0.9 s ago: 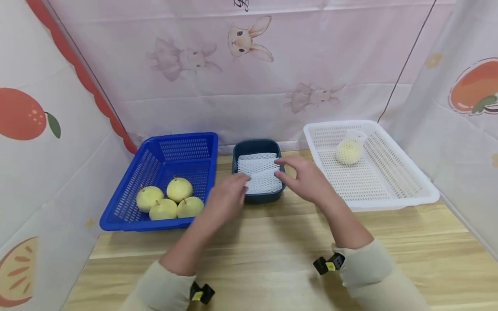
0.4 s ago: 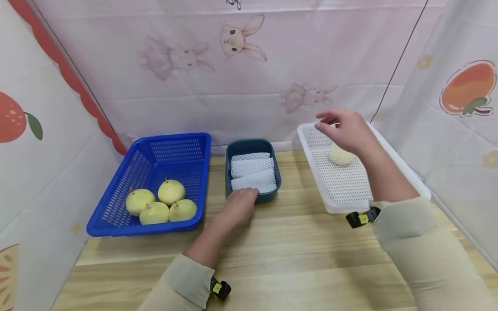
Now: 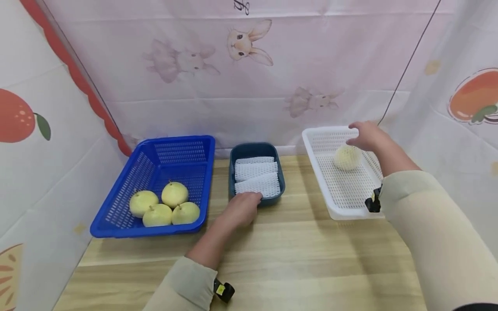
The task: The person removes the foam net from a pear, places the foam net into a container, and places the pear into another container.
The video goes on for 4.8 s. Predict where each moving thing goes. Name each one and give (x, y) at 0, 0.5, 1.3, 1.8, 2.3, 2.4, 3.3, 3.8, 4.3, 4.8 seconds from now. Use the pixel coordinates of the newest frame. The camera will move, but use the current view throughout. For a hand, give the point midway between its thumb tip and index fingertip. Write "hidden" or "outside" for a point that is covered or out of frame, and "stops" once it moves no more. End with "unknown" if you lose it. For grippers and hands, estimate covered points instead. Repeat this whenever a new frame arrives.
yellow pear: (347, 158) (345, 159) (344, 156) (312, 174) (274, 233) (272, 232) (270, 229) stops
white foam net sleeve: (349, 152) (345, 152) (346, 149) (316, 167) (272, 223) (270, 222) (271, 218) (264, 207) (263, 178) (256, 176)
left hand: (255, 204) (255, 204) (256, 203) (275, 189) (273, 217) (270, 217) (267, 211) (253, 197) (239, 185) (246, 186)
right hand: (343, 133) (348, 146) (345, 141) (316, 161) (272, 214) (269, 214) (266, 208) (264, 207) (279, 167) (267, 158)

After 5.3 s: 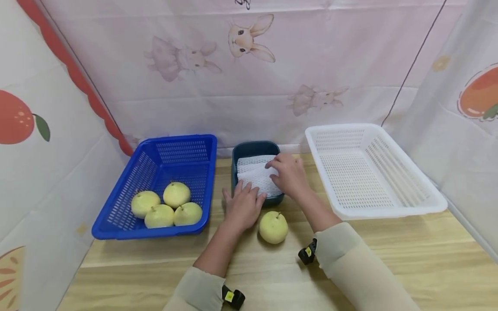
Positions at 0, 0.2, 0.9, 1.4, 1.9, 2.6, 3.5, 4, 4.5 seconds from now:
yellow pear: (273, 227) (273, 227) (273, 227) (275, 230) (265, 214) (238, 190) (161, 176) (161, 182) (161, 184)
left hand: (259, 191) (259, 192) (278, 213) (278, 215) (262, 195) (242, 182) (163, 170) (161, 177) (160, 175)
right hand: (264, 171) (262, 182) (265, 174) (270, 172) (261, 185) (234, 190) (255, 188) (254, 191) (254, 192)

